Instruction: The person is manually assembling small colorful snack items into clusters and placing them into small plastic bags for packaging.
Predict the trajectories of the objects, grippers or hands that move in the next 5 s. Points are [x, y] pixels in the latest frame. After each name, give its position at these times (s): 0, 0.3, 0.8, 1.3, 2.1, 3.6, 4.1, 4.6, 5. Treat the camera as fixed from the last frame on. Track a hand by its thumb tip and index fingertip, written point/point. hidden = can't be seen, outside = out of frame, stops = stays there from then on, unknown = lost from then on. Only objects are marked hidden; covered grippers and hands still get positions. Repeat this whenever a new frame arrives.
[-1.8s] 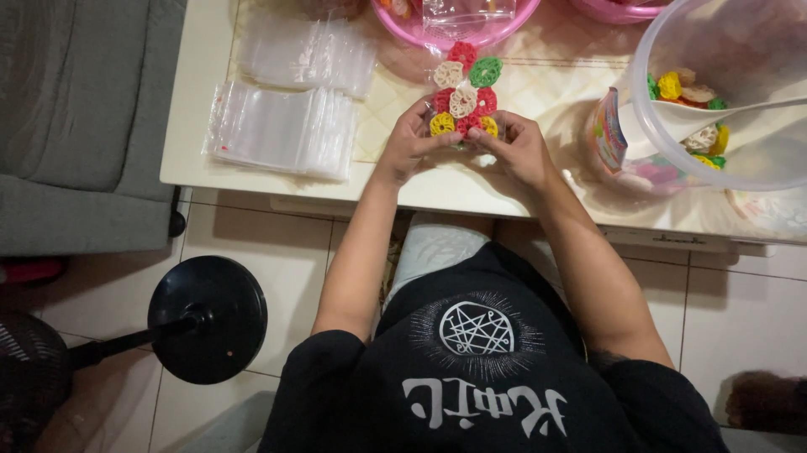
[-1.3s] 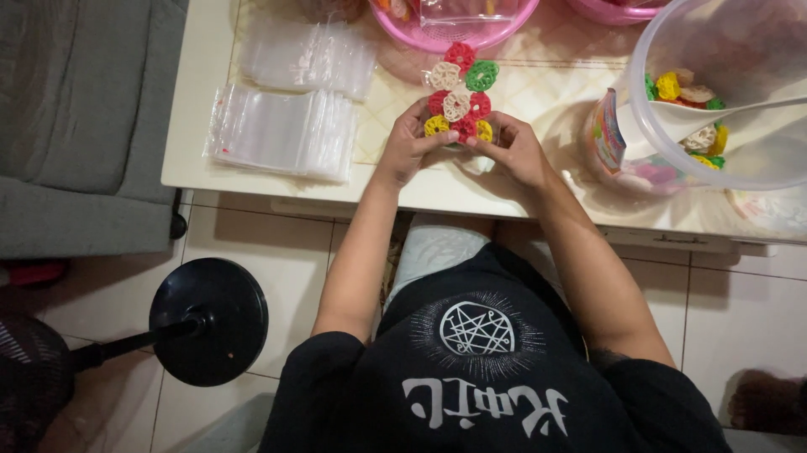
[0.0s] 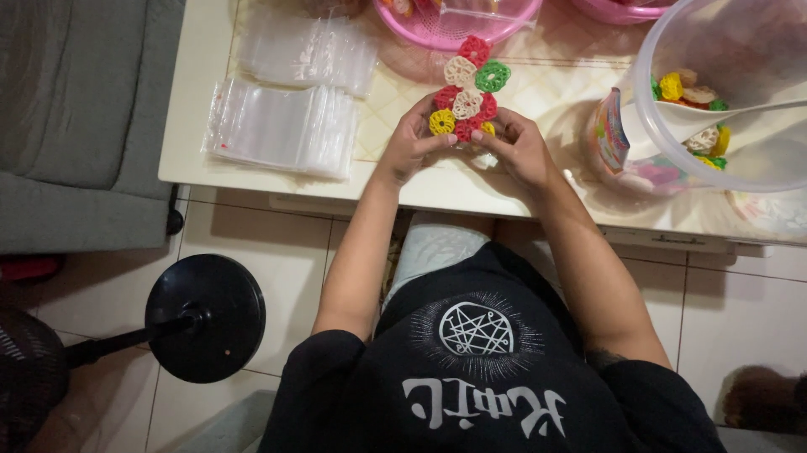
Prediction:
clear plastic bag of colorful crackers: [469, 88] [467, 88] [472, 87] [470, 89] [475, 102] [471, 119] [473, 118] [455, 120] [486, 122]
white plastic ladle: [690, 120] [690, 120] [690, 120] [690, 120] [690, 120] [690, 120] [690, 120] [690, 120] [712, 127]
left hand: [463, 144]/[457, 91] [464, 140]/[456, 90] [468, 145]/[460, 92] [462, 129]/[459, 92] [463, 145]/[462, 104] [451, 112]/[445, 88] [507, 154]/[461, 58] [491, 157]/[456, 68] [515, 154]/[490, 71]
right hand: [470, 133]/[472, 111] [472, 127]/[474, 110] [476, 122]/[474, 114] [485, 113]/[475, 117] [469, 130]/[473, 118] [468, 125]/[473, 116] [509, 144]/[478, 108] [520, 168]/[511, 157] [724, 104]/[739, 59]

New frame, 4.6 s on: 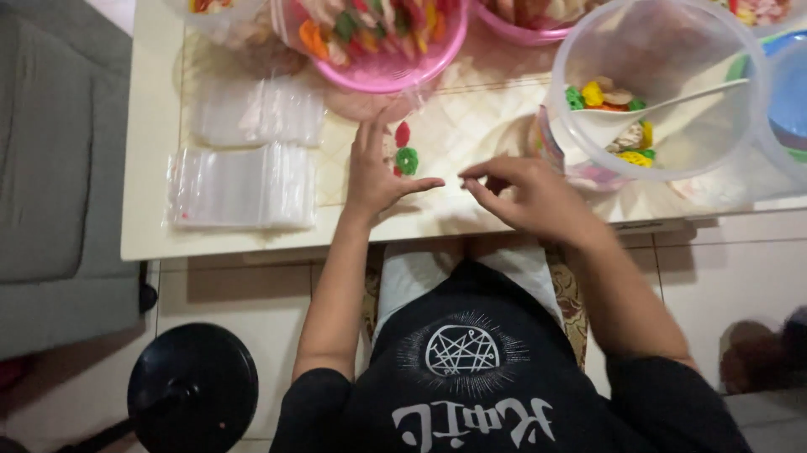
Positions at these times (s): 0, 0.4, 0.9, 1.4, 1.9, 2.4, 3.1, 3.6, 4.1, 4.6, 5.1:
clear plastic bag of colorful crackers: [402, 154] [432, 151] [444, 157] [441, 160] [448, 165] [445, 166] [442, 169] [446, 170] [443, 170] [456, 175] [456, 186]
white plastic ladle: [633, 117] [627, 125] [647, 77] [626, 107] [624, 74] [622, 39] [647, 106] [619, 129] [638, 94] [600, 92] [587, 77]
yellow wheel cracker: hidden hidden hidden [580, 120] [561, 90] [470, 148] [465, 154] [468, 155] [465, 155] [482, 159] [477, 167]
orange wheel cracker: hidden hidden hidden hidden hidden hidden hidden [580, 138] [584, 107] [543, 106] [449, 176]
left hand: [443, 182]/[393, 107] [465, 175]/[425, 105] [474, 166]/[449, 106] [474, 170]/[446, 105] [488, 179]/[453, 103] [486, 182]/[448, 103] [477, 183]/[447, 110] [479, 185]/[451, 113] [478, 184]/[448, 109] [499, 191]/[457, 103] [494, 195]/[455, 118]
right hand: [468, 189]/[459, 180] [633, 104]/[636, 64] [666, 66]/[687, 72] [635, 109]/[672, 123] [646, 76]/[680, 85] [649, 42]/[669, 34] [682, 99]/[686, 100] [644, 127]/[659, 135] [669, 94]/[691, 109] [634, 95]/[663, 107] [647, 88]/[613, 52]

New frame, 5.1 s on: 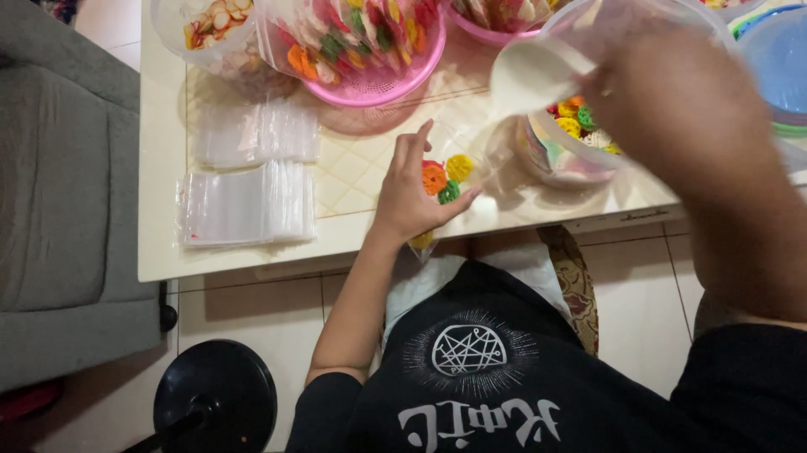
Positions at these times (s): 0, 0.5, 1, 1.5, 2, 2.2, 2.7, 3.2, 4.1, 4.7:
clear plastic bag of colorful crackers: [440, 187] [399, 179] [398, 156] [400, 169] [403, 173] [400, 170] [393, 163] [394, 169] [403, 191] [409, 198]
white plastic ladle: [561, 73] [608, 92] stops
yellow wheel cracker: [459, 167] [407, 152] [389, 127] [394, 139] [393, 141] [390, 135] [381, 132] [384, 138] [390, 167] [399, 174]
orange wheel cracker: [432, 179] [391, 172] [394, 151] [398, 160] [398, 159] [398, 153] [392, 151] [407, 160] [414, 185] [421, 194]
left hand: [477, 193]/[434, 123] [433, 171]/[369, 120] [378, 147]/[351, 122] [407, 167]/[410, 167] [391, 160]/[398, 163] [400, 165]/[401, 159] [388, 158]/[386, 151] [397, 162]/[394, 161] [363, 147]/[379, 146] [375, 150]/[387, 151]
right hand: [610, 78]/[576, 47] [584, 74]/[577, 69] [390, 170]/[391, 161] [389, 179]/[397, 180] [389, 178]/[396, 179] [383, 177]/[386, 174] [396, 198]/[398, 177] [393, 182]/[398, 176] [394, 148]/[397, 142] [400, 144]/[401, 144]

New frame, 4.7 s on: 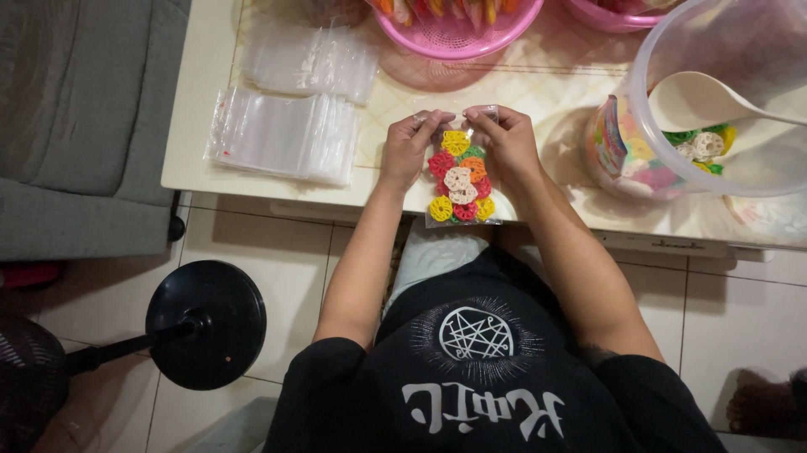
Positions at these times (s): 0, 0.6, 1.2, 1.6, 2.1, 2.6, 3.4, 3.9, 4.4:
clear plastic bag of colorful crackers: [459, 170] [462, 177] [457, 172] [442, 140] [476, 109] [471, 103] [438, 104] [438, 100] [430, 105]
yellow wheel cracker: [455, 142] [455, 151] [455, 146] [421, 115] [445, 111] [436, 118] [452, 141] stops
orange wheel cracker: [473, 169] [475, 176] [471, 173] [451, 127] [469, 96] [458, 99] [434, 128] stops
left hand: [439, 110]/[450, 115] [454, 124]/[450, 123] [429, 106]/[448, 116] [379, 97]/[405, 92] [389, 116]/[409, 111] [414, 111]/[429, 101] [429, 124]/[427, 96] [445, 103]/[438, 88] [447, 115]/[433, 93]
right hand: [466, 111]/[466, 111] [453, 124]/[459, 121] [478, 101]/[459, 116] [462, 127]/[455, 116] [521, 93]/[512, 94] [506, 107]/[506, 83] [460, 143]/[462, 117] [450, 146]/[460, 119] [453, 147]/[458, 116]

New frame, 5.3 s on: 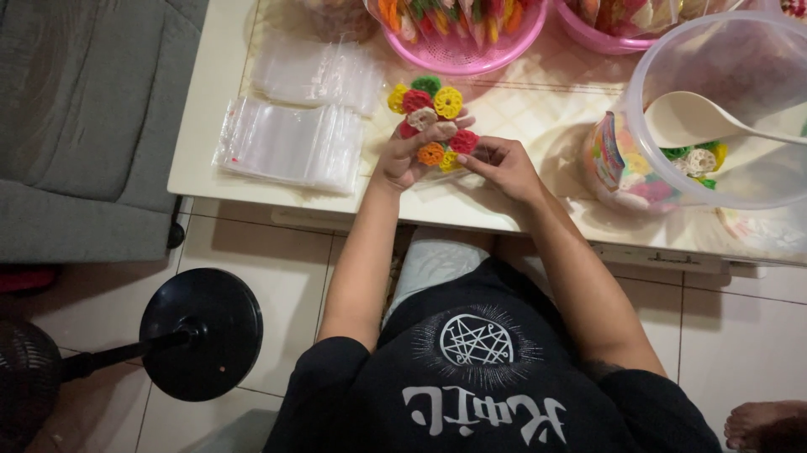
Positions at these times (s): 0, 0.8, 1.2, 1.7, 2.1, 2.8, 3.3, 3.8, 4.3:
clear plastic bag of colorful crackers: [431, 126] [458, 139] [457, 156] [464, 145] [470, 143] [458, 128] [442, 127] [435, 123] [467, 106]
yellow wheel cracker: [450, 160] [461, 181] [445, 195] [449, 181] [452, 181] [458, 167] [451, 167] [464, 150] [509, 107]
orange wheel cracker: [430, 154] [446, 166] [436, 176] [441, 162] [447, 161] [442, 154] [431, 155] [438, 150] [488, 126]
left hand: [446, 130]/[440, 122] [448, 119]/[447, 122] [459, 137]/[452, 139] [448, 131]/[459, 125] [453, 134]/[466, 128] [444, 124]/[444, 114] [443, 107]/[432, 112] [412, 104]/[424, 93] [420, 116]/[433, 101]
right hand: [455, 160]/[455, 147] [467, 151]/[473, 140] [455, 167]/[459, 149] [473, 141]/[476, 136] [477, 136]/[481, 136] [461, 147]/[472, 142] [461, 156]/[464, 133] [506, 111]/[477, 123] [482, 131]/[489, 129]

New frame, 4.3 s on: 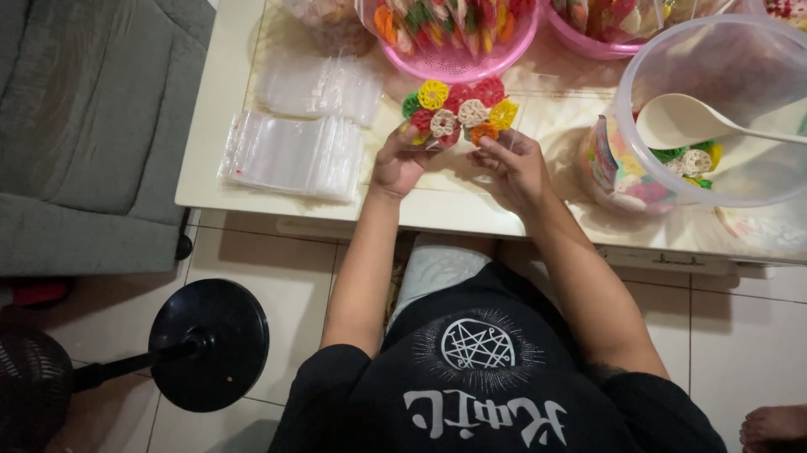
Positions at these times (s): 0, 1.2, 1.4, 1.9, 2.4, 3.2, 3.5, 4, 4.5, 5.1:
clear plastic bag of colorful crackers: [462, 115] [441, 21] [433, 27] [433, 31] [443, 52] [426, 32] stops
left hand: [416, 125]/[428, 111] [416, 122]/[422, 109] [416, 121]/[421, 108] [414, 120]/[422, 106] [416, 120]/[421, 109] [418, 121]/[425, 109] [417, 120]/[423, 109] [414, 120]/[422, 109] [408, 126]/[412, 114] [321, 184]/[294, 154]
right hand: [477, 138]/[485, 136] [456, 26]/[469, 6] [445, 37]/[464, 14] [444, 21]/[449, 22] [449, 65]/[472, 35] [437, 18]/[457, 31] [433, 25]/[451, 29] [467, 32]/[477, 29] [438, 106]/[447, 119] [381, 154]/[387, 150]

